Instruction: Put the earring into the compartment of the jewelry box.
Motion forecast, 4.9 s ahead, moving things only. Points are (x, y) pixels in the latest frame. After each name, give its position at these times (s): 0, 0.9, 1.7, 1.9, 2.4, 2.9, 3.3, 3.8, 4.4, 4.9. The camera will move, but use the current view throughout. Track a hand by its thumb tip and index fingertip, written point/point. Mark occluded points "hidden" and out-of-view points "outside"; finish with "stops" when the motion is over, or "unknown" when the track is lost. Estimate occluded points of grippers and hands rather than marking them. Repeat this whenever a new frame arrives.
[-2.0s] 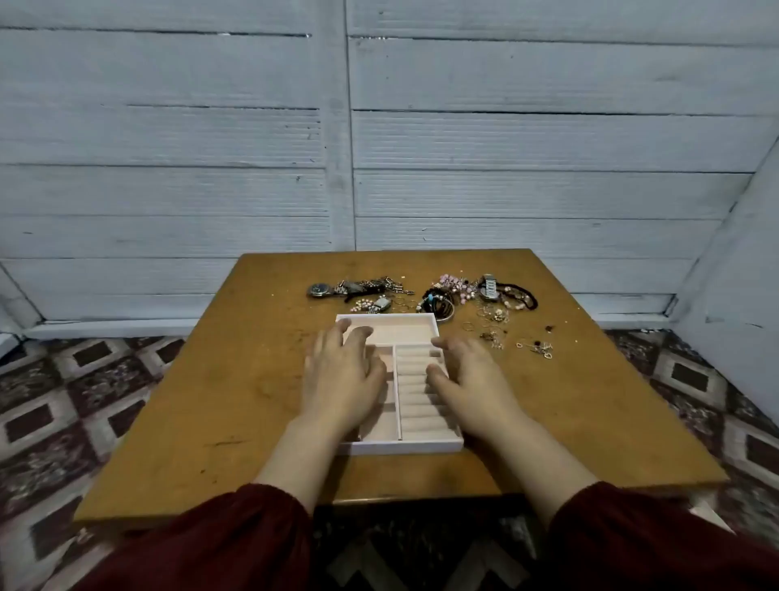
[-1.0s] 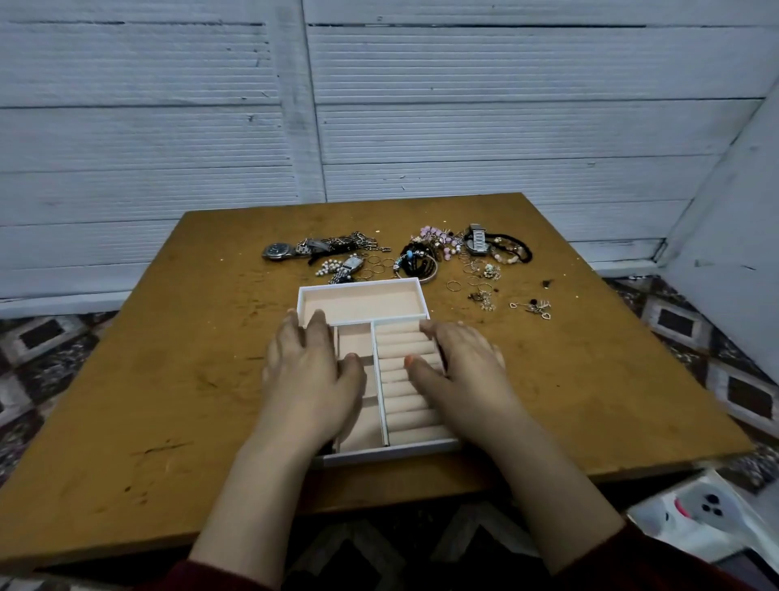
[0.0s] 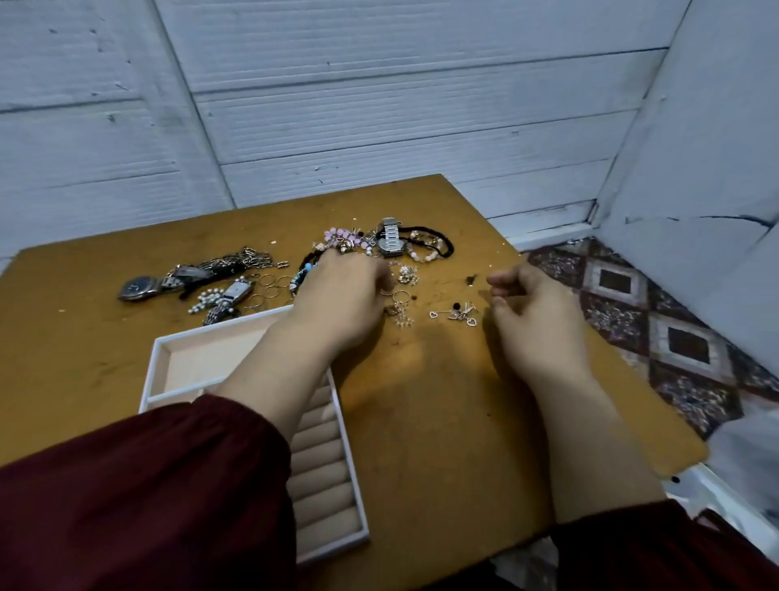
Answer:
pearl hoop earring: hidden hidden (385, 262) (372, 253) (296, 232) (255, 243) (257, 244) (252, 245) (231, 246) (158, 359)
pearl hoop earring: hidden hidden hidden hidden (322, 246) (322, 246) (322, 246) (318, 245) (295, 232) (210, 316)
left hand: (381, 289)/(394, 284) (402, 260)/(408, 253) (391, 238)/(394, 247) (368, 228)/(373, 234) (276, 222)/(283, 218) (235, 235)/(244, 230) (240, 235)/(250, 231) (231, 235)/(244, 230) (207, 238)/(218, 233) (131, 351)/(142, 341)
right hand: (498, 300)/(482, 282) (474, 297)/(471, 286) (458, 259)/(454, 243) (433, 258)/(431, 249) (364, 245)/(360, 242) (320, 266)/(321, 265) (330, 224)/(341, 221) (322, 225)/(339, 222) (303, 225)/(312, 240) (233, 299)/(239, 323)

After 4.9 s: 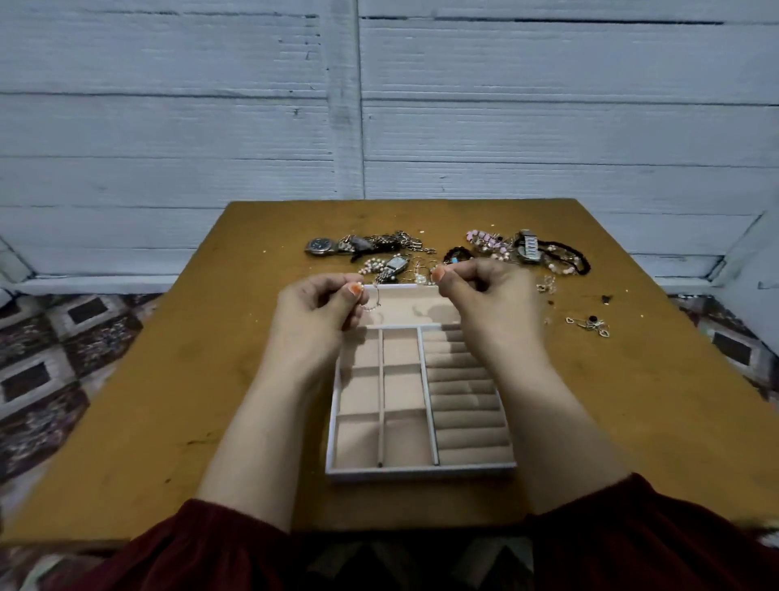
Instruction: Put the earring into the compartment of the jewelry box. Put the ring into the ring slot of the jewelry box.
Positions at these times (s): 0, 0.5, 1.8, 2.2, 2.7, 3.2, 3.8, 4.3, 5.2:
pearl hoop earring: (368, 297) (367, 351) (358, 350) stops
pearl hoop earring: (425, 272) (399, 303) (362, 343) (357, 352) (356, 352) (363, 351) (372, 350) hidden hidden
left hand: (355, 286)/(366, 280) (360, 326)/(370, 339) (323, 303)/(330, 304) (321, 304)/(327, 305) (316, 300)/(321, 304) (385, 295)/(390, 298) (516, 279)/(528, 283) (515, 271)/(521, 276) (515, 301)/(496, 288)
right hand: (437, 264)/(441, 283) (412, 289)/(414, 305) (367, 324)/(380, 333) (361, 331)/(374, 314) (357, 332)/(376, 313) (428, 291)/(439, 297) (588, 302)/(587, 304) (561, 282)/(556, 280) (560, 278)/(553, 275)

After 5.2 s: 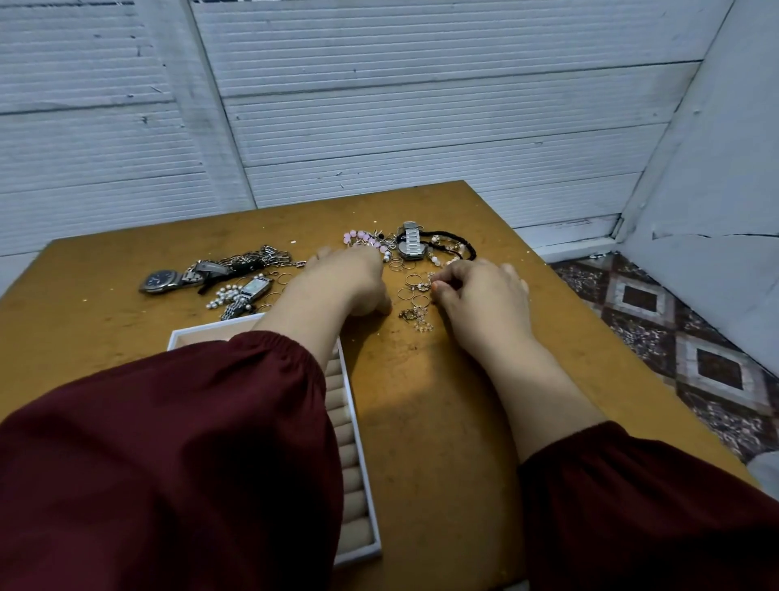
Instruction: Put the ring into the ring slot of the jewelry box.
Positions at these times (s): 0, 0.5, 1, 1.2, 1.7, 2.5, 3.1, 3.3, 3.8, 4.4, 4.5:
thin metal ring: hidden hidden (380, 270) (380, 271) (386, 278) (388, 283) (387, 281) (385, 279) (307, 317) (278, 371) (280, 373)
thin metal ring: (420, 302) (420, 302) hidden hidden hidden hidden (416, 300) (415, 298) (355, 303) (309, 345) (311, 349)
left hand: (398, 306)/(377, 295) (394, 280)/(377, 272) (372, 256)/(368, 272) (373, 255)/(368, 272) (379, 265)/(376, 282) (379, 269)/(375, 284) (380, 267)/(375, 285) (375, 265)/(371, 287) (297, 302)/(295, 323) (265, 345)/(271, 348) (267, 348)/(274, 349)
right hand: (436, 273)/(432, 270) (428, 280)/(428, 278) (406, 287)/(442, 274) (410, 289)/(458, 270) (418, 295)/(445, 284) (417, 299)/(437, 289) (420, 295)/(425, 293) (410, 298)/(425, 290) (358, 309)/(373, 301) (319, 346)/(329, 342) (320, 350)/(330, 345)

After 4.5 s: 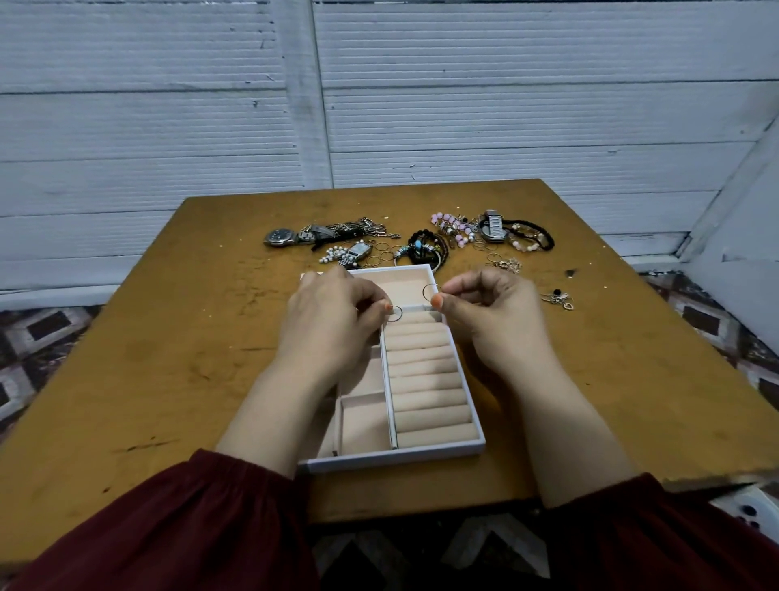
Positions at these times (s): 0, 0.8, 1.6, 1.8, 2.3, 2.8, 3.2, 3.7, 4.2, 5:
thin metal ring: (431, 292) (431, 297) (430, 312) (428, 316) stops
left hand: (388, 291)/(390, 294) (403, 298)/(402, 291) (374, 280)/(380, 278) (376, 278)/(380, 275) (376, 277)/(379, 277) (377, 274)/(379, 275) (397, 263)/(402, 264) (480, 263)/(485, 266) (517, 226)/(510, 229) (504, 273)/(486, 265)
right hand: (430, 298)/(443, 293) (432, 304)/(441, 296) (435, 310)/(436, 307) (428, 312)/(433, 311) (429, 313)/(419, 315) (428, 314)/(420, 312) (471, 263)/(477, 253) (577, 267)/(590, 259) (583, 240)/(589, 237) (528, 253)/(525, 249)

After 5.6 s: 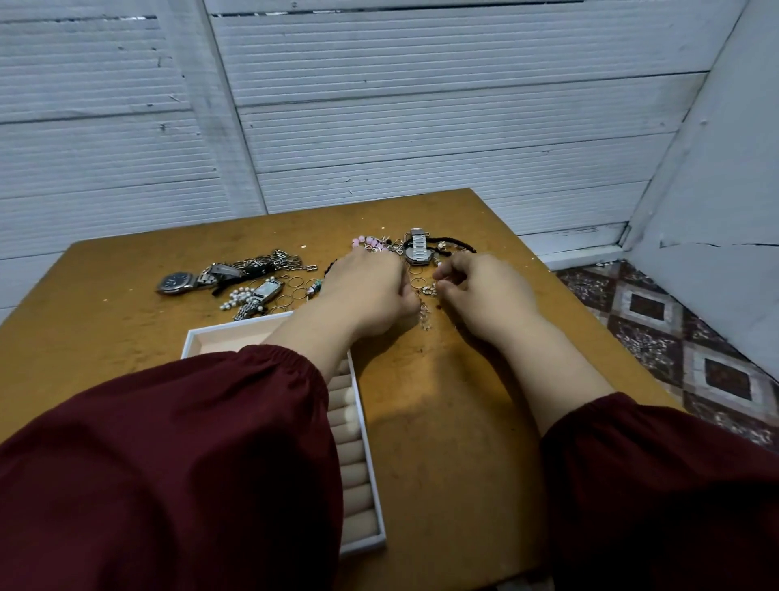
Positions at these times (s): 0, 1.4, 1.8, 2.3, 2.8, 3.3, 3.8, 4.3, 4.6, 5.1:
dangling chain earring: (422, 314) (383, 283) (328, 297) (202, 365) (199, 405) (232, 421) (247, 409) stops
dangling chain earring: (430, 290) (420, 273) (370, 270) (255, 338) (254, 359) (262, 367) (253, 376) (248, 373) (239, 375) (234, 403)
left hand: (413, 294)/(405, 297) (380, 260)/(377, 263) (326, 255)/(321, 261) (213, 317)/(210, 327) (206, 360)/(205, 367) (246, 386)/(236, 399) (265, 374)/(256, 374) (231, 346)/(221, 356) (191, 348)/(182, 360) (180, 356)/(169, 370)
right hand: (439, 278)/(433, 276) (432, 239)/(428, 242) (381, 232)/(373, 230) (279, 282)/(266, 285) (280, 309)/(267, 308) (286, 315)/(275, 316) (273, 324)/(257, 334) (265, 318)/(251, 324) (250, 328)/(238, 329) (240, 360)/(237, 371)

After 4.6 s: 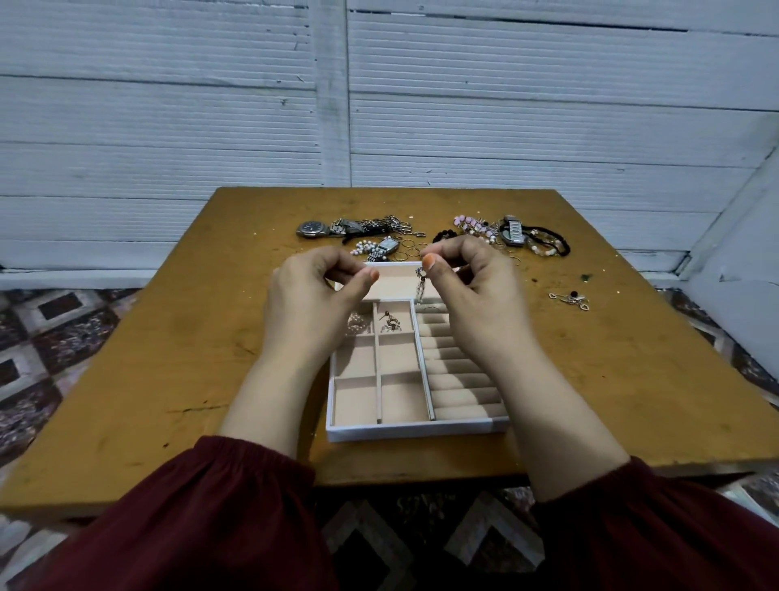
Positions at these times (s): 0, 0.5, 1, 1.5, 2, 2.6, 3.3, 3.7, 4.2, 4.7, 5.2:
dangling chain earring: (421, 285) (401, 310) (397, 320) (396, 321) (403, 320) hidden hidden hidden hidden hidden hidden
small thin metal ring: (513, 269) (513, 269) (513, 269) (513, 269) (513, 269) (513, 269) (513, 269) (513, 269) (512, 267) (507, 244) (498, 240)
left hand: (373, 265)/(365, 273) (366, 269)/(359, 277) (362, 269)/(356, 278) (363, 268)/(354, 279) (394, 261)/(388, 270) (502, 224)/(495, 229) (518, 255)/(509, 248) (521, 267)/(498, 242) (517, 269)/(501, 260) (502, 251)/(493, 242) (493, 244)/(483, 236)
right hand: (427, 255)/(421, 253) (406, 281)/(402, 289) (400, 291)/(400, 297) (398, 300)/(402, 299) (447, 253)/(449, 261) (569, 227)/(578, 216) (553, 229)/(552, 220) (557, 228)/(560, 221) (541, 240)/(539, 236) (512, 251)/(513, 251) (519, 247)/(512, 249)

